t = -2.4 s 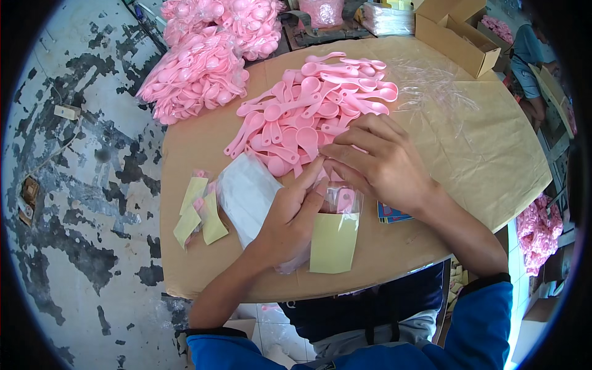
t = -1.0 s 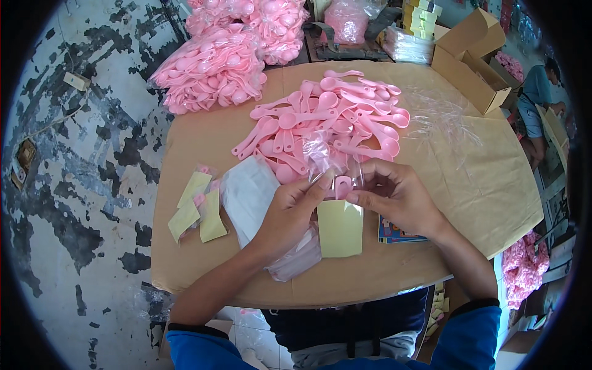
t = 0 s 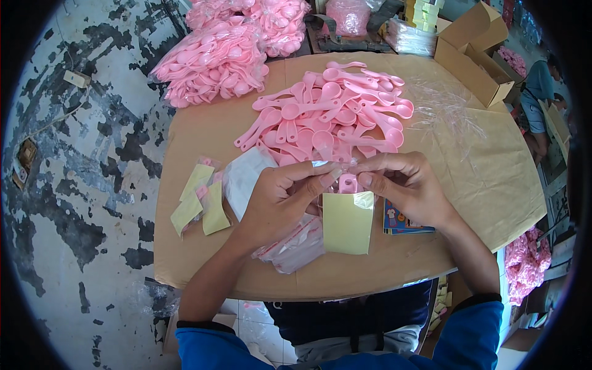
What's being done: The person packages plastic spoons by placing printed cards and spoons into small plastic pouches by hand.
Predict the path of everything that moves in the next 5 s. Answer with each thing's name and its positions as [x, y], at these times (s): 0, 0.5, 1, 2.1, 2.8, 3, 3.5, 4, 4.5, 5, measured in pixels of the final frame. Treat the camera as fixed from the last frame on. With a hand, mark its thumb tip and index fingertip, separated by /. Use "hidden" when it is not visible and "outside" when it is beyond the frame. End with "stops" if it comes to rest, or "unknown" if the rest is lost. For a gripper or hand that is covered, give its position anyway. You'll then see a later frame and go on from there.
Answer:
clear pouch packed with card and pink spoon: [348, 216] [359, 215] [356, 221] [205, 194] [210, 184] stops
clear plastic pouch: hidden hidden hidden [265, 200] [313, 182] [311, 180] [299, 167] [332, 133] [303, 117] [321, 135]
blue printed card with yellow back: [403, 220] [403, 220] [403, 220] [403, 220] [403, 220] [403, 220] [403, 220] [425, 217] [386, 142] [346, 151]
left hand: [327, 177]/[336, 164] [321, 181]/[337, 168] [311, 191]/[334, 187] [208, 205]/[207, 155] [272, 226]/[279, 219] [265, 224]/[274, 216] [280, 232]/[293, 225] [328, 116]/[345, 116] [303, 107]/[311, 104] [329, 130]/[337, 126]
right hand: [364, 179]/[350, 171] [373, 172]/[360, 169] [380, 174]/[369, 182] [293, 198]/[311, 192] [339, 167]/[337, 163] [335, 173]/[326, 177] [333, 169]/[334, 169] [404, 208]/[401, 178] [389, 140]/[381, 145] [353, 156]/[348, 157]

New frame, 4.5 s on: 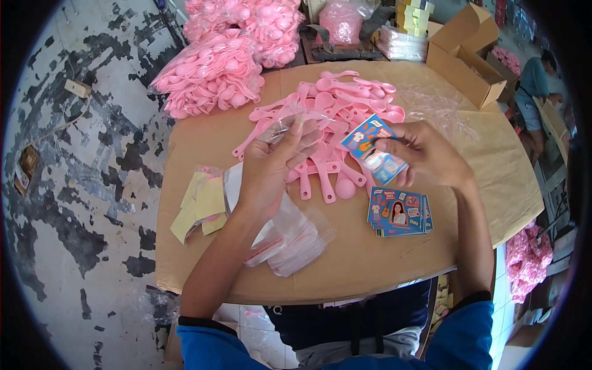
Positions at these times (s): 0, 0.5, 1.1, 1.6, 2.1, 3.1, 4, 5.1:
clear plastic pouch: [296, 128] [313, 144] [321, 156] [311, 162] [292, 141] [282, 131] [313, 152] [334, 158]
blue printed card with yellow back: [375, 149] [337, 158] [316, 153] [279, 160] [266, 141] [249, 132] [282, 154] [336, 182]
pink plastic spoon: hidden hidden hidden hidden hidden [383, 122] [338, 154] [335, 158]
left hand: [295, 118]/[304, 115] [320, 139]/[329, 135] [302, 123]/[320, 105] [339, 188]/[332, 135] [315, 145]/[295, 103] [287, 126]/[274, 95] [328, 147]/[314, 117] [357, 190]/[345, 138]
right hand: [379, 146]/[372, 151] [344, 163]/[340, 164] [341, 161]/[330, 167] [355, 164]/[355, 180] [366, 164]/[374, 148] [392, 129]/[390, 127] [370, 143]/[359, 147] [367, 115]/[366, 101]

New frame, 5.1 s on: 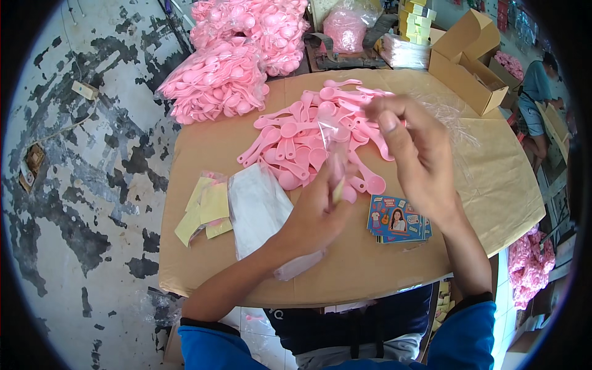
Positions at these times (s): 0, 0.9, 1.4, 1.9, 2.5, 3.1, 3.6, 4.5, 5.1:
clear plastic pouch: [336, 166] [342, 203] [345, 219] [341, 199] [341, 182] [343, 190] [348, 204] [213, 135] [207, 166]
blue printed card with yellow back: [338, 190] [341, 224] [341, 238] [343, 216] [340, 198] [342, 198] [348, 211] [215, 139] [207, 168]
pink plastic spoon: [337, 166] [343, 192] [348, 205] [343, 180] [343, 161] [346, 164] [352, 173] hidden hidden
left hand: [357, 197]/[347, 147] [331, 162]/[340, 148] [338, 182]/[347, 168] [335, 156]/[346, 157] [328, 151]/[347, 161] [325, 149]/[342, 144] [325, 169]/[341, 169] [210, 106]/[200, 112] [251, 169]/[255, 167]
right hand: [367, 126]/[366, 111] [357, 155]/[354, 139] [364, 155]/[365, 151] [457, 106]/[452, 101] [348, 170]/[342, 157] [361, 159]/[351, 151] [385, 170]/[370, 175] [286, 244]/[273, 228] [308, 230]/[310, 224]

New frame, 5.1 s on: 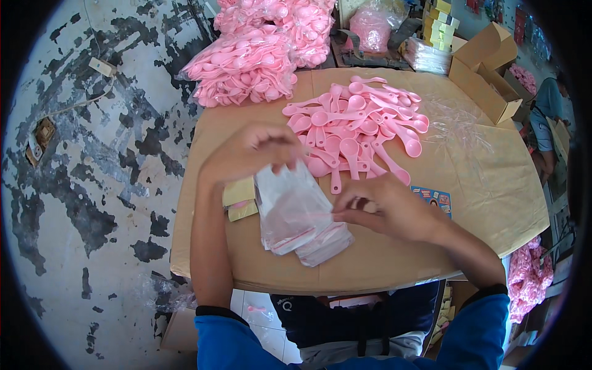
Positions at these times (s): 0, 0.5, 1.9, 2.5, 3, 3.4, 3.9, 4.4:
clear plastic pouch: [240, 146] [231, 166] stops
blue printed card with yellow back: [239, 148] [229, 166] stops
clear plastic pouch: [301, 211] [373, 170] [346, 134] [362, 150] [371, 151] [367, 150] [372, 162] [376, 185]
blue printed card with yellow back: [432, 201] [432, 201] [387, 162] [376, 175] [378, 158] [371, 151] [373, 160] [357, 179]
left hand: [293, 149]/[295, 148] [349, 133]/[392, 172] [340, 129]/[356, 123] [352, 139]/[361, 135] [378, 156]/[383, 154] [375, 160]/[379, 153] [362, 144]/[368, 128] [386, 184]/[385, 151]
right hand: [344, 213]/[346, 208] [404, 187]/[410, 178] [394, 158]/[384, 153] [386, 176]/[381, 174] [389, 166]/[383, 166] [386, 168]/[375, 159] [393, 166]/[382, 161] [386, 181]/[381, 178]

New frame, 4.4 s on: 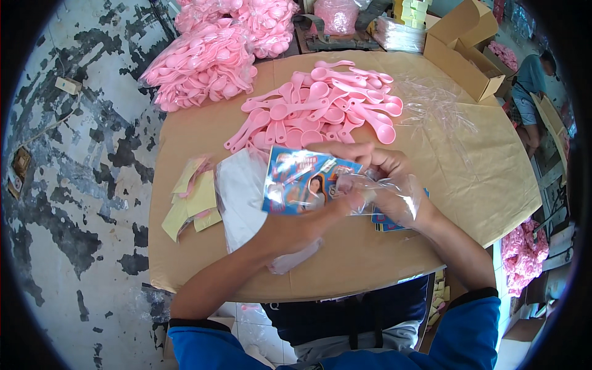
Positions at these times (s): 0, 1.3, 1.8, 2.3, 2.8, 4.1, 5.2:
clear plastic pouch: [335, 185] [276, 132] [370, 108] [333, 165] [365, 182] [359, 203] [346, 184]
blue printed card with yellow back: [309, 182] [241, 131] [342, 107] [336, 187] [350, 213] [343, 231] [340, 205]
pink plastic spoon: hidden [357, 131] [403, 113] [344, 161] [351, 182] [356, 200] [346, 169]
left hand: [345, 184]/[343, 144] [270, 117]/[261, 92] [258, 101]/[277, 96] [358, 206]/[351, 163] [324, 161]/[336, 148] [334, 181]/[341, 147] [314, 143]/[327, 129]
right hand: [347, 179]/[342, 176] [387, 121]/[378, 129] [423, 104]/[417, 105] [374, 121]/[365, 123] [365, 137]/[363, 123] [353, 161]/[356, 141] [374, 145]/[364, 125]

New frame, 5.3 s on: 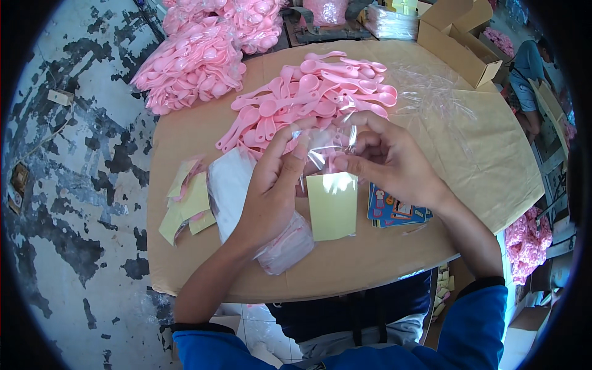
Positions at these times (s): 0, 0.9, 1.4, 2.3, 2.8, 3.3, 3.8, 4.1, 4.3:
clear plastic pouch: [332, 187] [332, 190] [329, 198] [182, 184] stops
blue printed card with yellow back: [333, 206] [332, 197] [330, 204] [186, 190] stops
clear plastic pouch: hidden hidden hidden [249, 202] [256, 201] [277, 191] [307, 178] [281, 146] [276, 149]
blue printed card with yellow back: [398, 205] [398, 205] [398, 205] [398, 205] [398, 205] [398, 205] [398, 205] [399, 197] [386, 165]
left hand: [302, 141]/[315, 125] [308, 152]/[323, 142] [303, 168]/[307, 174] [209, 173]/[209, 144] [236, 222]/[245, 206] [243, 226]/[252, 214] [299, 164]/[323, 161] [278, 133]/[299, 132] [265, 134]/[287, 130]
right hand: [345, 160]/[338, 136] [353, 154]/[336, 143] [367, 159]/[354, 167] [277, 200]/[292, 188] [278, 193]/[283, 178] [305, 172]/[306, 170] [329, 143]/[332, 131] [401, 194]/[399, 165] [394, 178]/[393, 160]

